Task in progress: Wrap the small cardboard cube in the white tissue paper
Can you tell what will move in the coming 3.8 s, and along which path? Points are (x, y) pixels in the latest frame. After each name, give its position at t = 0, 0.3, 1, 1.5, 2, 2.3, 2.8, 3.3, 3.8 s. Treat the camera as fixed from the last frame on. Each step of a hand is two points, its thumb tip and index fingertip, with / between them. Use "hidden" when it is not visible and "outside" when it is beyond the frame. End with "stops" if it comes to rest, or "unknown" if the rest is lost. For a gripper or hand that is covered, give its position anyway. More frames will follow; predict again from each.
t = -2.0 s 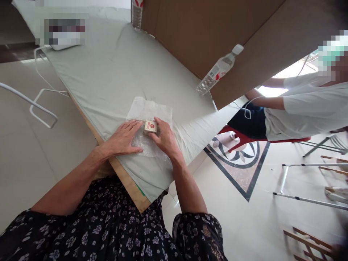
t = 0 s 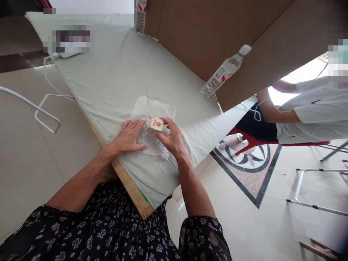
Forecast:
small cardboard cube: (156, 125) (154, 129) (153, 129) (153, 129) (155, 129) (155, 130) (154, 132) (155, 132) (146, 130)
white tissue paper: (153, 126) (153, 126) (153, 126) (153, 120) (154, 119) (154, 120) stops
left hand: (145, 145)/(147, 121) (146, 145)/(147, 121) (133, 149)/(142, 144) (143, 136)/(147, 131) (153, 126)/(150, 128) (154, 128)/(149, 130) (154, 129)/(150, 132) (155, 130)/(151, 130) (140, 127)/(143, 121)
right hand: (155, 132)/(158, 120) (151, 135)/(153, 123) (157, 144)/(160, 130) (158, 135)/(158, 138) (158, 128)/(160, 132) (159, 130)/(160, 134) (159, 131)/(161, 134) (166, 129)/(165, 129) (150, 136)/(146, 132)

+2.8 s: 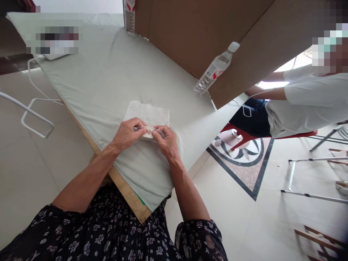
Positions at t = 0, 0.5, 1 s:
small cardboard cube: (148, 132) (149, 133) (140, 130)
left hand: (148, 129)/(144, 132) (149, 130)/(145, 130) (134, 128)/(136, 121)
right hand: (153, 131)/(156, 134) (161, 128)/(159, 129) (145, 136)/(140, 133)

